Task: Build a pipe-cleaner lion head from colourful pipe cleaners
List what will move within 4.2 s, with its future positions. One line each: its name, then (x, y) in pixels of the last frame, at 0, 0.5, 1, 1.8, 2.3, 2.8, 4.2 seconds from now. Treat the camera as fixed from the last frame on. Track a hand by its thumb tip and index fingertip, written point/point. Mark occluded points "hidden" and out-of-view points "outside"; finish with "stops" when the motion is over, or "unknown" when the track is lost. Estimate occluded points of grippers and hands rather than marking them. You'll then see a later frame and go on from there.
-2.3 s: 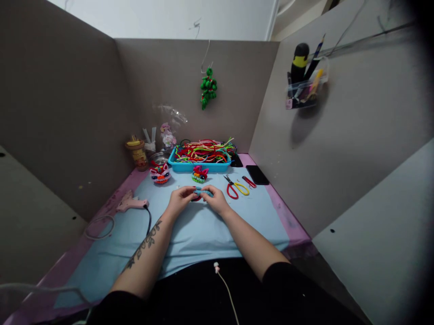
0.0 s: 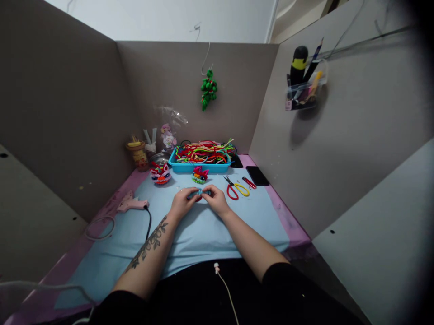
left hand: (199, 196)/(200, 190) (198, 195)/(200, 192) (196, 193)/(197, 192) (196, 194)/(198, 192) (197, 193)/(199, 193) (196, 195)/(197, 191) (192, 185)/(190, 192)

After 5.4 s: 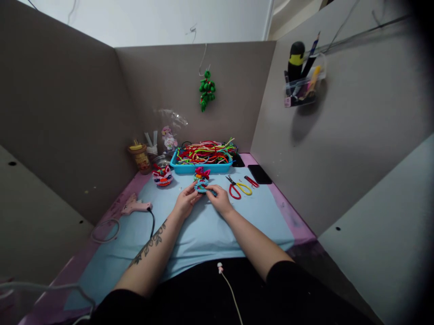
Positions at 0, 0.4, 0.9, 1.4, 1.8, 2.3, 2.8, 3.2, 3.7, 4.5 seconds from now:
left hand: (199, 192)/(198, 182) (195, 190)/(195, 182) (194, 191)/(194, 183) (194, 190)/(194, 183) (196, 192)/(193, 187) (191, 196)/(193, 194) (197, 204)/(198, 202) (198, 198)/(200, 194) (201, 199)/(198, 197) (201, 199)/(200, 197)
right hand: (208, 192)/(205, 189) (209, 190)/(209, 185) (213, 186)/(213, 185) (213, 186)/(215, 184) (212, 188)/(210, 186) (210, 194)/(207, 192) (208, 194)/(205, 194) (206, 194)/(203, 194) (204, 196)/(200, 195) (202, 199)/(202, 199)

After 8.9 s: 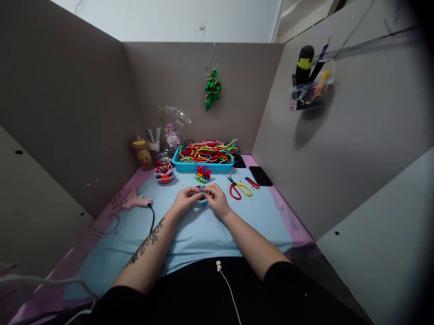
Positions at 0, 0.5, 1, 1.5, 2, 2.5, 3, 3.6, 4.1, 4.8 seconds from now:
right hand: (206, 193)/(203, 193) (204, 193)/(204, 196) (202, 194)/(203, 196) (204, 203)/(201, 200) (204, 196)/(203, 196) stops

